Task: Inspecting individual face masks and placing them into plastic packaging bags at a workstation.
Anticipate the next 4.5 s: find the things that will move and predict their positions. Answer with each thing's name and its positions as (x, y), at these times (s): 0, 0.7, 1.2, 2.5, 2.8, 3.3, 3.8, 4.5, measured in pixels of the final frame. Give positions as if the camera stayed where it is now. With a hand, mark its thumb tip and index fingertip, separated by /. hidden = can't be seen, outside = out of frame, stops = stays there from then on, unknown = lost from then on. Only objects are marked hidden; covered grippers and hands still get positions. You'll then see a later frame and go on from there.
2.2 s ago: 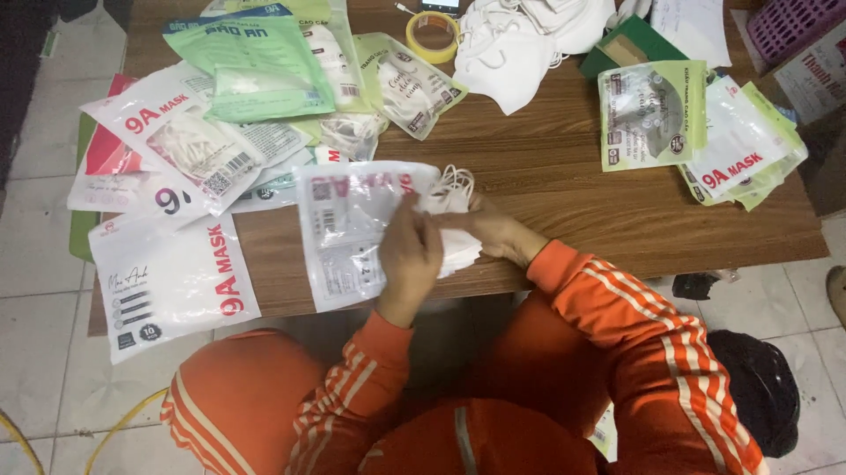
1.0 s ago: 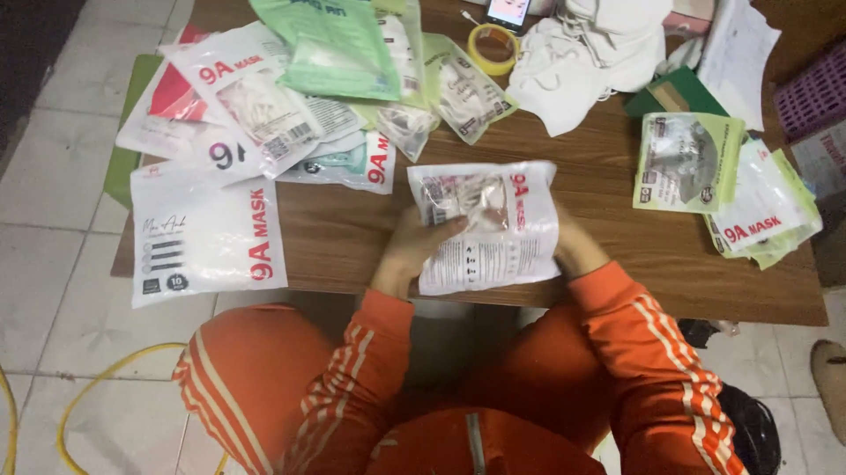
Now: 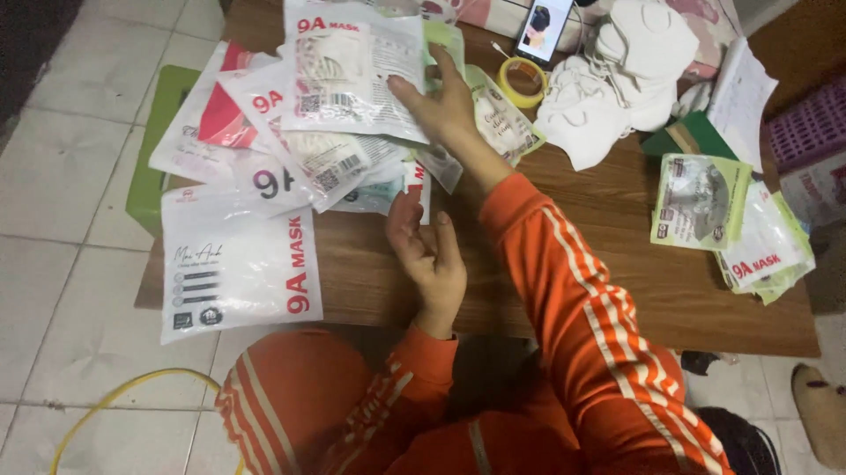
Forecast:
white 9A MASK plastic bag: (354, 73) (387, 66) stops
thick stack of white masks: (652, 40) (652, 40) (664, 24) (648, 170) (656, 199) (693, 174) stops
white folded face mask: hidden hidden hidden hidden hidden (562, 221) (529, 252) (505, 249)
left hand: (444, 220)/(408, 197) (471, 217)/(463, 200) (489, 229)/(485, 214) (479, 230)/(477, 222) (482, 224)/(477, 216) (494, 242)/(497, 230) (523, 219)/(514, 198) (489, 208)/(498, 208)
right hand: (395, 86)/(434, 44) (585, 125)/(623, 129) (648, 64)/(668, 93) (655, 197)/(635, 181) (595, 213)/(605, 192) (591, 230)/(597, 210) (552, 235)/(560, 228) (576, 218)/(597, 211)

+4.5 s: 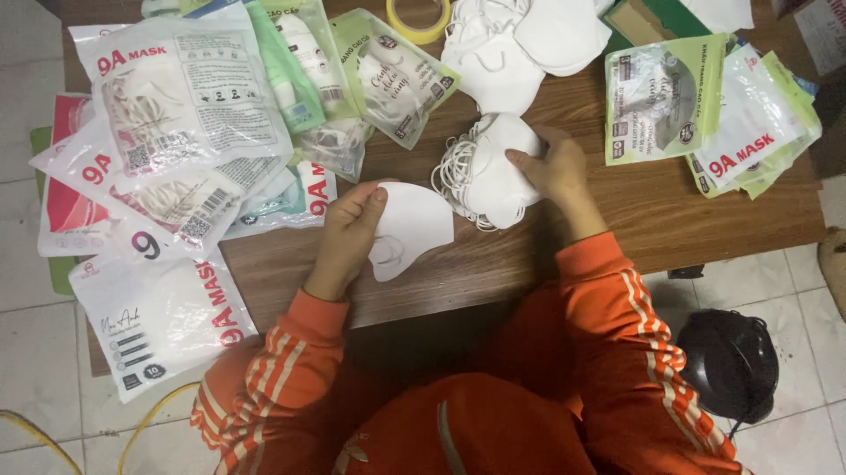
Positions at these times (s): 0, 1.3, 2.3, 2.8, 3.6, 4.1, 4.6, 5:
white folded face mask: (410, 227) (396, 215) (417, 234) (409, 228) (408, 228) (407, 229) (407, 228) (399, 220)
white folded face mask: (505, 165) (464, 231) (420, 234) hidden hidden hidden hidden hidden
white folded face mask: hidden hidden hidden (500, 167) (500, 168) (503, 167) (506, 163) (466, 214)
left hand: (379, 190)/(393, 184) (379, 192)/(391, 186) (396, 200)/(405, 193) (385, 192)/(395, 188) (383, 193)/(395, 189) (383, 192)/(395, 188) (385, 193)/(394, 189) (372, 187)/(385, 184)
right hand: (508, 152)/(534, 133) (457, 205)/(463, 173) (432, 203)/(437, 187) (508, 157)/(535, 125) (521, 153)/(533, 127) (524, 155)/(536, 136) (524, 159)/(534, 148) (480, 188)/(483, 159)

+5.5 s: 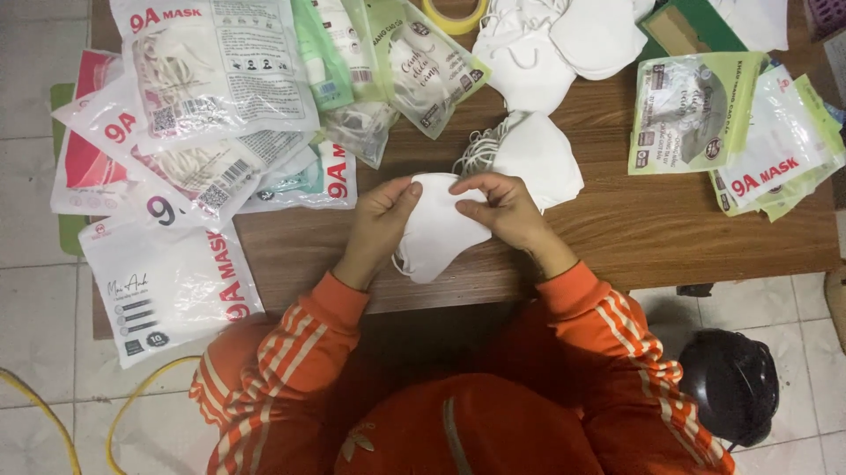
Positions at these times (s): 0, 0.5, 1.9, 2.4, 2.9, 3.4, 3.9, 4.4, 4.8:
white folded face mask: (436, 227) (430, 220) (428, 217) (419, 209) (432, 228) (436, 224) (429, 217) (427, 218) (422, 214)
white folded face mask: hidden hidden (520, 165) (483, 216) (440, 236) (436, 224) hidden hidden hidden
left hand: (412, 186)/(423, 180) (407, 184)/(417, 178) (406, 183)/(415, 178) (395, 176)/(406, 173) (414, 184)/(424, 180) (414, 187)/(419, 180) (412, 183)/(418, 176) (411, 182)/(418, 178) (402, 177)/(408, 172)
right hand: (460, 207)/(455, 188) (500, 166)/(496, 153) (533, 167)/(561, 142) (494, 191)/(501, 161) (441, 218)/(452, 200) (469, 191)/(474, 171) (522, 167)/(562, 134) (532, 163)/(541, 154) (519, 169)/(540, 124)

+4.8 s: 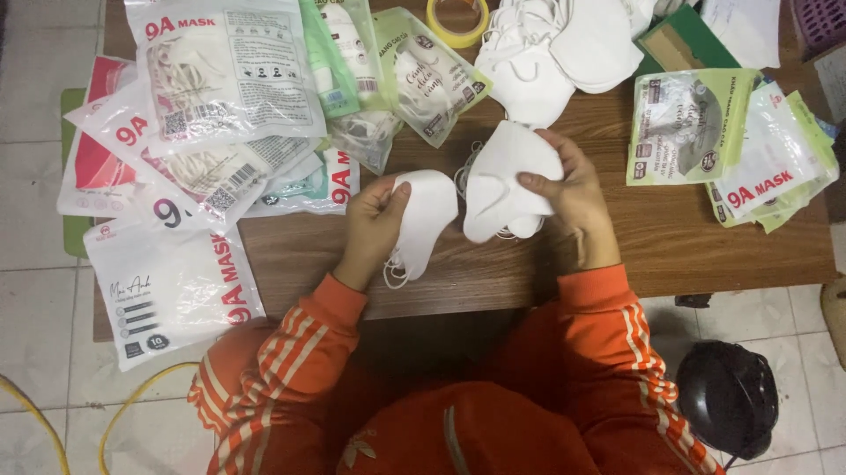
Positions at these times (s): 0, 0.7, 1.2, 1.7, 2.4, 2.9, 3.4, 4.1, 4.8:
white folded face mask: (423, 219) (432, 230) (436, 233) (442, 232) (436, 225) (436, 225) (416, 226) (432, 223) (427, 220)
white folded face mask: (509, 181) (443, 235) (438, 235) (442, 232) (436, 225) (436, 225) hidden hidden hidden
white folded face mask: hidden hidden hidden hidden (519, 176) (519, 174) (457, 222) (432, 223) hidden
left hand: (403, 183)/(409, 178) (412, 187)/(416, 180) (413, 190)/(422, 185) (430, 206)/(430, 175) (420, 204)/(437, 193) (421, 203)/(438, 195) (429, 196)/(431, 189) (414, 191)/(420, 187) (414, 188)/(410, 179)
right hand: (517, 176)/(538, 133) (456, 209)/(462, 203) (447, 212)/(457, 206) (473, 186)/(487, 154) (526, 172)/(562, 152) (529, 174)/(555, 155) (467, 211)/(476, 167) (524, 167)/(558, 136) (512, 169)/(545, 130)

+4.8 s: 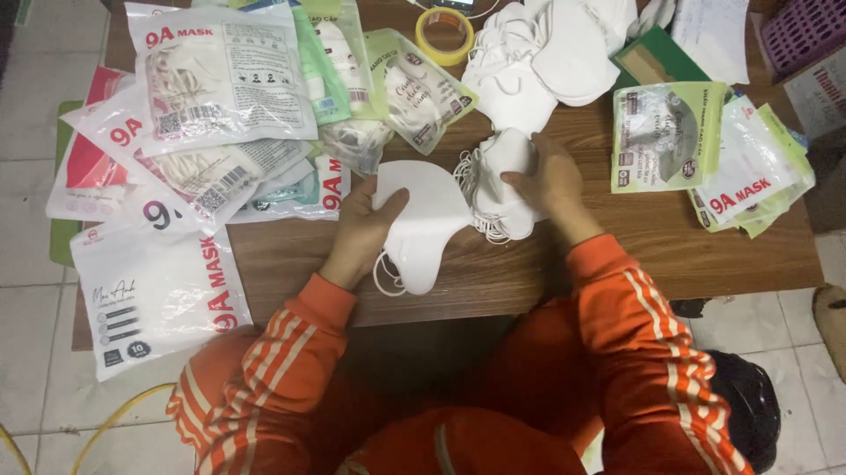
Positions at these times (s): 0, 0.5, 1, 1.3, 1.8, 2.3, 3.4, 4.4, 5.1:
white folded face mask: (420, 219) (431, 206) (432, 219) (442, 225) (437, 223) (439, 231) (432, 234) (446, 238) (444, 235)
white folded face mask: (508, 174) (507, 184) (467, 230) (442, 225) hidden hidden hidden hidden hidden
white folded face mask: hidden hidden hidden hidden (514, 178) (515, 181) (478, 214) (446, 238) hidden
left hand: (406, 186)/(402, 179) (412, 188)/(424, 177) (437, 189)/(440, 185) (428, 193)/(426, 192) (410, 189)/(418, 191) (410, 196)/(418, 196) (416, 200)/(422, 200) stops
right hand: (505, 174)/(535, 137) (530, 165)/(534, 152) (475, 198)/(479, 183) (488, 169)/(487, 158) (515, 173)/(543, 138) (518, 176)/(548, 137) (486, 207)/(492, 185) (475, 199)/(476, 175) (518, 175)/(551, 137)

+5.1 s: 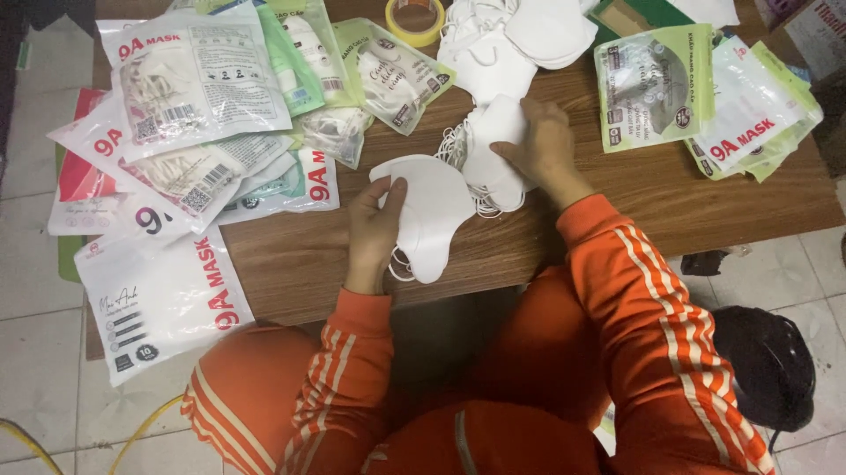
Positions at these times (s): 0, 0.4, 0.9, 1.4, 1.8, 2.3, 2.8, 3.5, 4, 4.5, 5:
white folded face mask: (497, 148) (493, 151) (465, 193) (446, 226) (426, 208) hidden hidden hidden hidden hidden hidden
white folded face mask: hidden hidden hidden hidden hidden (497, 151) (497, 152) (457, 187) (432, 205) (452, 204) (441, 217)
left hand: (395, 181)/(401, 181) (393, 179)/(401, 178) (392, 174)/(398, 173) (415, 181)/(421, 183) (394, 177)/(400, 176) (392, 180)/(385, 150) (404, 187)/(404, 172) (392, 173)/(402, 169) (369, 163)/(392, 174) (394, 176)/(404, 177) (404, 178)/(413, 183)
right hand: (495, 145)/(523, 103) (498, 142)/(511, 111) (468, 152)/(470, 135) (437, 192)/(436, 174) (498, 141)/(517, 107) (494, 144)/(521, 105) (510, 135)/(515, 113) (469, 140)/(471, 123) (441, 161)/(441, 149) (463, 147)/(462, 138) (444, 170)/(442, 161)

